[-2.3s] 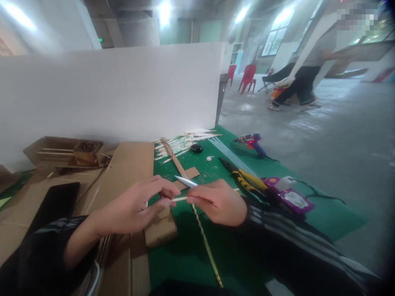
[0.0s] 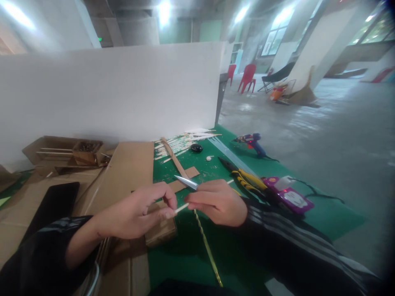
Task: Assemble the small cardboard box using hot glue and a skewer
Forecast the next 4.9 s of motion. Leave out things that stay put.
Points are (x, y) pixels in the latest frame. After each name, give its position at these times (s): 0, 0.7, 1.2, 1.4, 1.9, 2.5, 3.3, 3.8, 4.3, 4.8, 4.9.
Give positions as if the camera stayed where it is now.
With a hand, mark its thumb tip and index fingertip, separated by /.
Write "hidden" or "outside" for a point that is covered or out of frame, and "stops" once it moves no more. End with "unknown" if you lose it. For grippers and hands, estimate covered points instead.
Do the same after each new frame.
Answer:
thin wooden skewer: (185, 206) (185, 209) (183, 213) (182, 215) (183, 213) (184, 202) (183, 199) stops
left hand: (172, 209)/(172, 211) (174, 217)/(171, 214) (173, 221)/(172, 219) (171, 224)/(168, 224) (173, 221)/(172, 220) (169, 205)/(170, 211) (167, 202)/(169, 209) (168, 200)/(170, 204) (168, 199)/(171, 198) (168, 201)/(171, 207) (168, 202)/(170, 209)
right hand: (190, 204)/(187, 205) (189, 207)/(185, 205) (186, 211)/(185, 207) (184, 214)/(185, 211) (187, 212)/(185, 208) (190, 201)/(186, 200) (188, 197)/(187, 197) stops

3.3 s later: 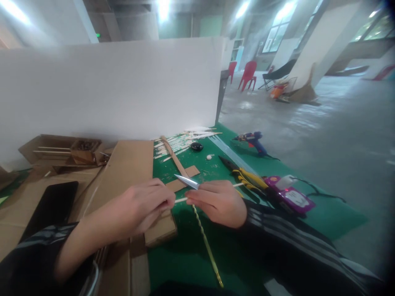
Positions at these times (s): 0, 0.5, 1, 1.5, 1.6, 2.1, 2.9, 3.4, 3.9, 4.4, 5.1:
left hand: (167, 203)/(168, 210) (168, 201)/(170, 206) (168, 201)/(171, 200) (168, 202)/(170, 209) (167, 203)/(170, 211) (170, 206)/(174, 208) (170, 203)/(173, 208) (170, 205)/(172, 212) (173, 208)/(174, 214) stops

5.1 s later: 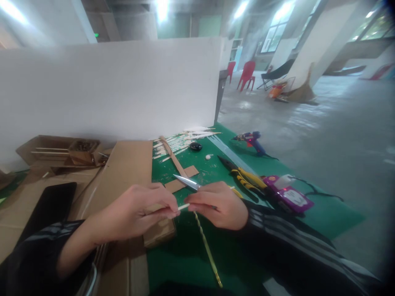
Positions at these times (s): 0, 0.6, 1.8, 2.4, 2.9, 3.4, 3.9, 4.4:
left hand: (172, 210)/(175, 214) (172, 211)/(174, 216) (171, 212)/(173, 218) (171, 211)/(173, 218) (172, 210)/(172, 217) (172, 213)/(172, 222) (168, 210)/(172, 215) (169, 209)/(172, 211)

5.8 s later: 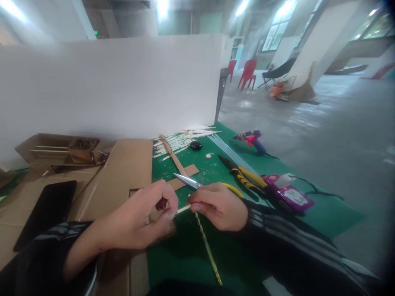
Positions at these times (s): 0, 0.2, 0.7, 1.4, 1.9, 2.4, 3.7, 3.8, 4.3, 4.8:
thin wooden skewer: (185, 209) (184, 209) (186, 211) (187, 210) (185, 188) (204, 187) (226, 199) stops
small cardboard box: (160, 230) (160, 230) (160, 230) (160, 230) (160, 230) (160, 230) (164, 210) (164, 210) (163, 212) (168, 217)
left hand: (168, 212)/(170, 213) (168, 215)/(173, 210) (169, 214)/(172, 217) (158, 190)/(163, 196) (79, 131)/(82, 134) (86, 131)/(83, 138) (152, 235)/(160, 201) (151, 232)/(158, 199) (150, 230)/(158, 198) (152, 232)/(161, 201)
right hand: (191, 206)/(190, 209) (191, 206)/(190, 209) (192, 206)/(192, 213) (192, 203)/(195, 214) (188, 189)/(192, 192) (198, 181)/(197, 185) (171, 239)/(167, 193) (172, 238)/(167, 191) (171, 240)/(166, 190) (173, 243)/(167, 191)

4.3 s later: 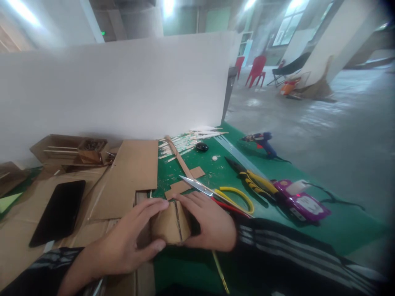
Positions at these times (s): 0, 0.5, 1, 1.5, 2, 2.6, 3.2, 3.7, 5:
small cardboard box: (171, 223) (173, 225) (173, 225) (174, 221) (171, 212) (171, 212) (172, 212) (168, 217) (163, 218)
left hand: (156, 236)/(164, 205) (158, 239)/(167, 207) (158, 238)/(168, 207) (151, 227)/(159, 197) (157, 224)/(161, 213) (161, 220)/(165, 218) (163, 219)/(166, 216) (166, 236)/(172, 215) (166, 239)/(169, 218)
right hand: (177, 248)/(172, 195) (179, 252)/(173, 196) (178, 252)/(173, 196) (186, 250)/(176, 194) (185, 233)/(176, 192) (182, 239)/(177, 194) (182, 237)/(178, 198) (180, 244)/(173, 199) (254, 138)/(257, 145)

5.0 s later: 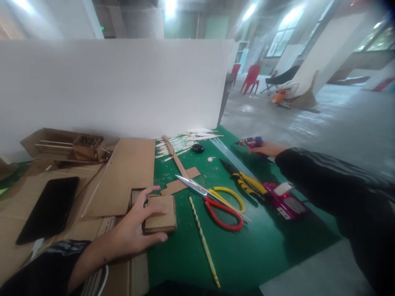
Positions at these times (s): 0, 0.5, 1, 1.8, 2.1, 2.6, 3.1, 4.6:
blue hot glue gun: (254, 144) (324, 157) (212, 216) (197, 239) (196, 238) (195, 229) (194, 225) (196, 217)
left hand: (163, 233)/(166, 214) (161, 237)/(164, 213) (152, 236)/(163, 216) (154, 228)/(161, 217) (154, 226)/(161, 216) (154, 240)/(161, 219) stops
right hand: (248, 141)/(250, 148) (282, 167)/(274, 177) (212, 225)/(208, 214) (198, 238)/(199, 232) (196, 234)/(200, 229) (200, 240)/(200, 227) (198, 235)/(204, 224) (199, 226)/(207, 218)

